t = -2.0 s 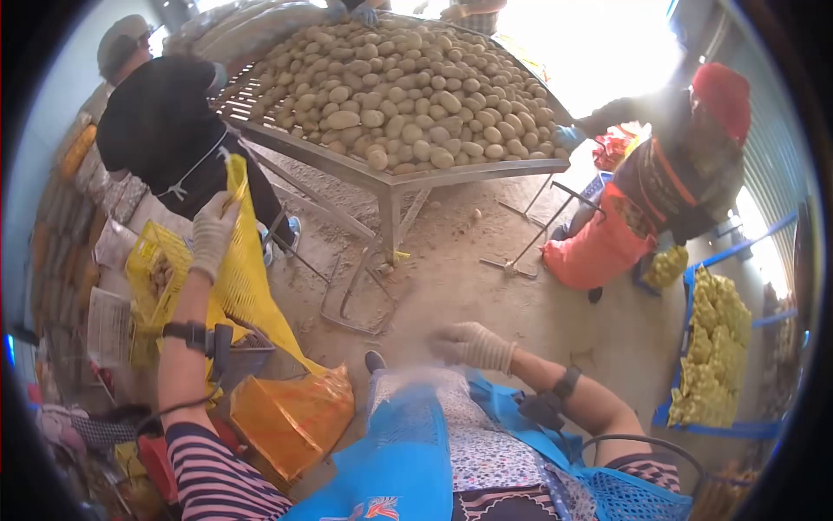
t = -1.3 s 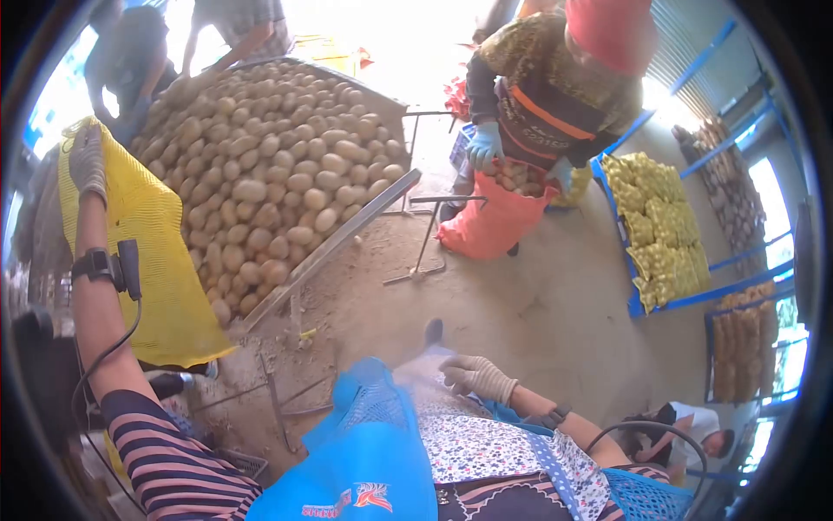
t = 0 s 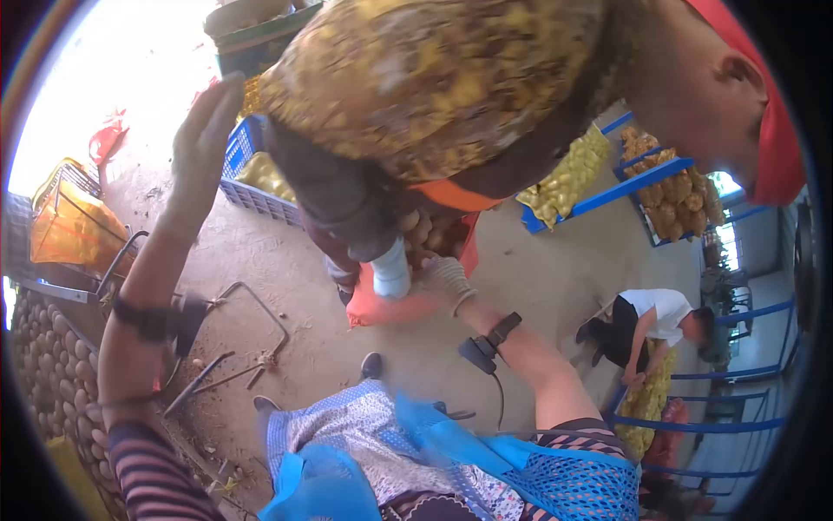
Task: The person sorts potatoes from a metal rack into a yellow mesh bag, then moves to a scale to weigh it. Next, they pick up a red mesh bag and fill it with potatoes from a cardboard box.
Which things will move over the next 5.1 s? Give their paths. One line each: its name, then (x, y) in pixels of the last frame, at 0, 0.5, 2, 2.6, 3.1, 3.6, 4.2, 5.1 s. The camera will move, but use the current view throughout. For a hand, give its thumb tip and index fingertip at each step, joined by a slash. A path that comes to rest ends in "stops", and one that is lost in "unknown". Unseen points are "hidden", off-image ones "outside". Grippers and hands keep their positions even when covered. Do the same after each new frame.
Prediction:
red bag full of potatoes: (414, 267) (488, 319) (580, 404) (566, 431) hidden hidden hidden hidden
left hand: (223, 111)/(229, 90) (520, 197)/(513, 171) (604, 435)/(597, 437) (608, 432)/(601, 430) (460, 202)/(456, 203) (143, 290)/(149, 289) (127, 144)/(129, 145) (150, 102)/(152, 104)
right hand: (413, 284)/(417, 278) (506, 361)/(510, 356) (613, 440)/(613, 435) (629, 430)/(626, 428) (581, 359)/(578, 358) (437, 157)/(435, 159) (202, 105)/(206, 110) (204, 70)/(220, 67)

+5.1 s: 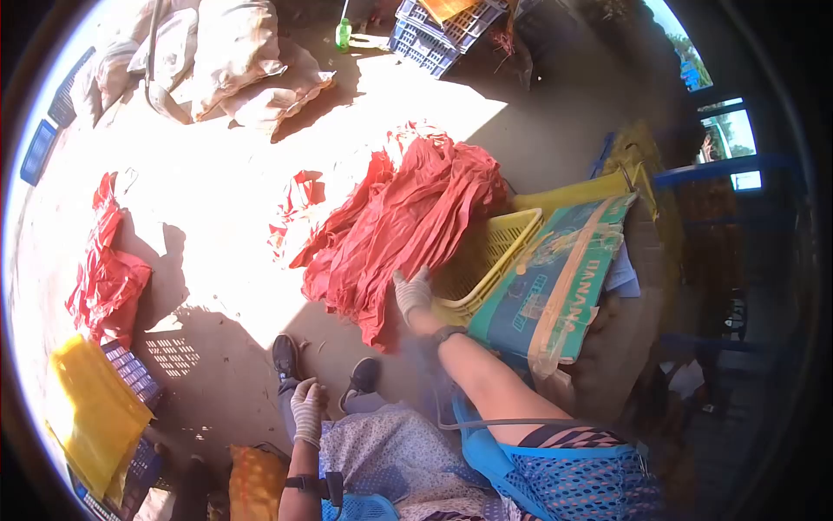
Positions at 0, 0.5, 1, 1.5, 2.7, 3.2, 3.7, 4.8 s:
empty red mesh bag: (384, 260) (377, 293) (324, 384) (371, 480) outside outside outside outside
left hand: (315, 384)/(315, 379) (324, 367)/(318, 354) (234, 340)/(255, 322) (400, 442)/(422, 413) (630, 504)/(630, 496) outside outside outside
right hand: (392, 272)/(427, 265) (459, 236)/(446, 241) (476, 308)/(478, 271) outside outside outside outside outside

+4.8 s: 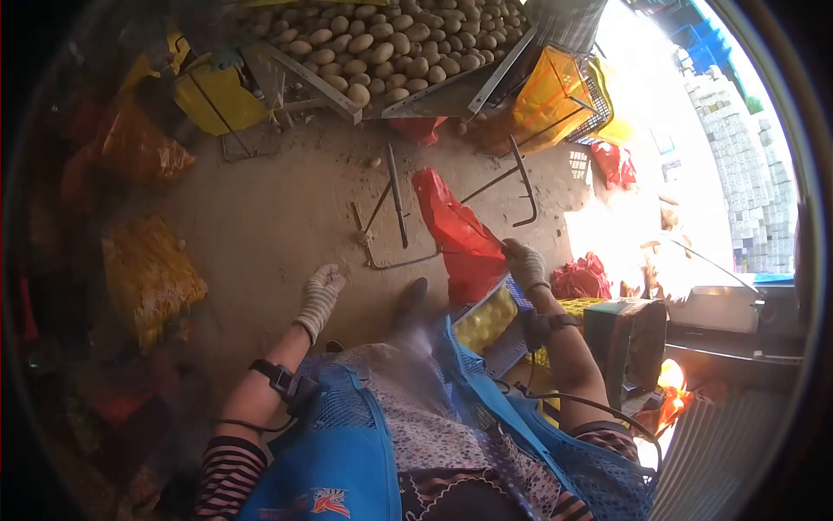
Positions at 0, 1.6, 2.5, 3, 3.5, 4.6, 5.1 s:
empty red mesh bag: (462, 241) (77, 350) (166, 308) (293, 283) (366, 294) (401, 181) (399, 178)
left hand: (343, 270)/(339, 257) (103, 403)/(105, 398) (158, 312)/(169, 289) (307, 252)/(317, 243) (390, 265)/(401, 268) (409, 134)/(410, 138) (408, 131)/(414, 130)
right hand: (502, 247)/(502, 243) (72, 332)/(74, 329) (172, 325)/(181, 313) (336, 349)/(347, 350) (396, 312)/(409, 308) (439, 215)/(435, 207) (429, 213)/(430, 209)

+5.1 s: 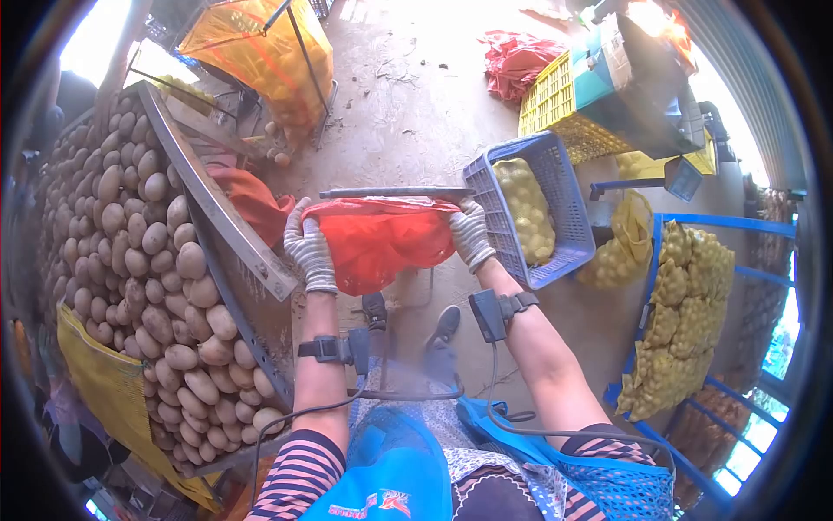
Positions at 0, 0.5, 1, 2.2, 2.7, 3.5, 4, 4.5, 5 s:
empty red mesh bag: (380, 238) (375, 232) (374, 223) (389, 263) (402, 325) (403, 358) (404, 335) (392, 339) (341, 366)
metal bag stand: (397, 293) (397, 293) (397, 293) (397, 293) (397, 293) (397, 293) (397, 293) (395, 306) (354, 332)
left hand: (310, 209)/(308, 198) (323, 202)/(318, 189) (325, 191)/(323, 179) (342, 309)/(345, 292) (343, 330)/(316, 299) (326, 384)/(333, 374) (325, 391)/(334, 371) (342, 382)/(317, 377) (358, 399)/(353, 395)
right hand: (441, 207)/(434, 203) (434, 205)/(433, 182) (433, 189)/(425, 186) (484, 320)/(480, 314) (442, 362)/(442, 359) (449, 375)/(442, 370) (459, 381)/(450, 378) (428, 242)/(415, 215) (358, 211)/(361, 199)

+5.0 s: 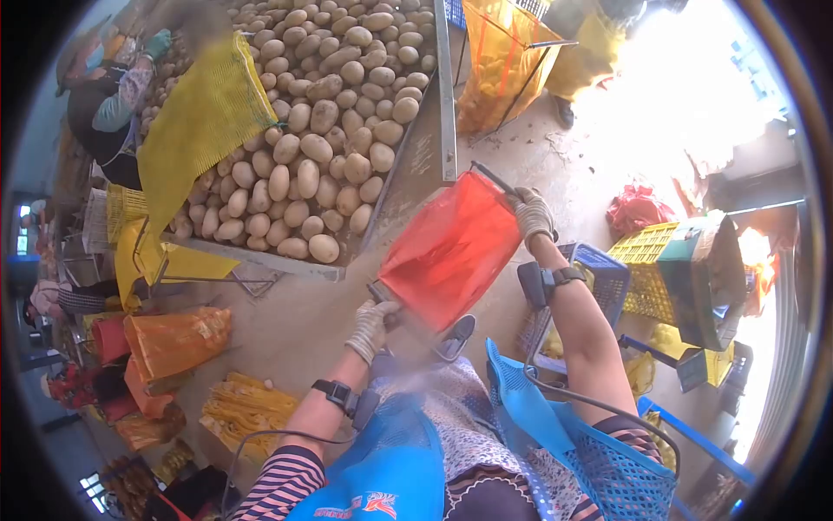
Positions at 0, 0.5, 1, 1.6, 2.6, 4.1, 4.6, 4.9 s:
yellow mesh bag: (202, 124) (202, 124) (181, 140) (147, 211) (150, 360) (123, 336) stops
empty red mesh bag: (450, 250) (405, 258) (420, 247) stops
metal bag stand: (446, 254) (414, 265) (454, 273) stops
large oval potato: hidden hidden hidden hidden hidden (155, 158) (132, 191) hidden
left hand: (395, 304)/(391, 299) (349, 303)/(349, 298) (174, 243)/(176, 234) (149, 205)/(157, 199) (116, 372)/(116, 377) (155, 171)/(153, 146) (123, 190)/(134, 182) (118, 226)/(130, 222)
right hand: (507, 195)/(510, 191) (461, 201)/(468, 185) (236, 95)/(241, 77) (158, 269)/(154, 243) (138, 316)/(140, 307) (154, 160)/(148, 147) (146, 137)/(148, 123) (115, 185)/(124, 172)

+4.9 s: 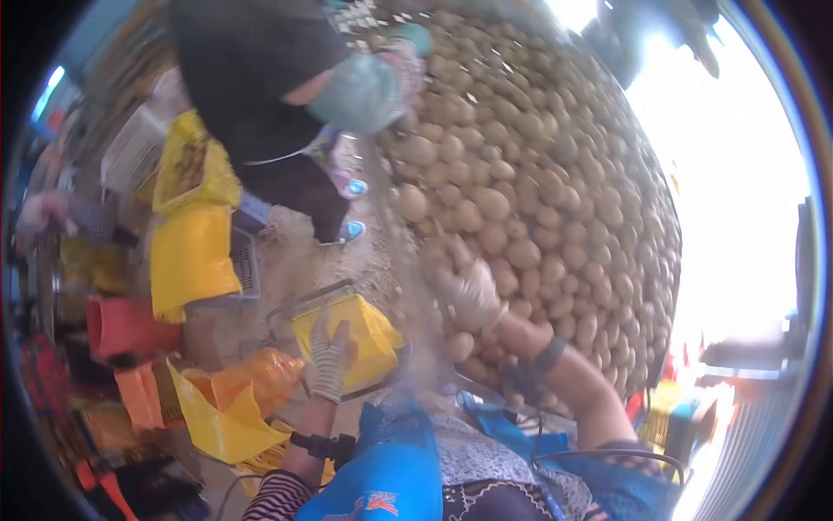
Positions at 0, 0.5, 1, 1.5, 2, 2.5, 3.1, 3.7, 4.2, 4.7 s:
round potato: hidden hidden (499, 212) (501, 277) (211, 284) hidden hidden hidden hidden hidden
round potato: hidden hidden hidden hidden hidden hidden (604, 322) (555, 340) hidden hidden
small oblong potato: hidden hidden hidden hidden hidden hidden (637, 295) (579, 333) (337, 353) hidden
left hand: (347, 319)/(361, 312) (192, 210)/(192, 203) (466, 232)/(473, 209) (486, 270)/(507, 272) (195, 268)/(199, 271) (462, 270)/(462, 257) (608, 328)/(611, 318) (573, 357)/(563, 327) (317, 340)/(338, 336) (608, 214)/(602, 186)
right hand: (427, 276)/(432, 251) (480, 311)/(481, 280) (526, 230)/(529, 210) (538, 319)/(546, 293) (525, 378)/(526, 357) (596, 406)/(604, 396) (636, 318)/(645, 301) (573, 344)/(586, 312) (563, 318)/(567, 301) (621, 243)/(633, 222)

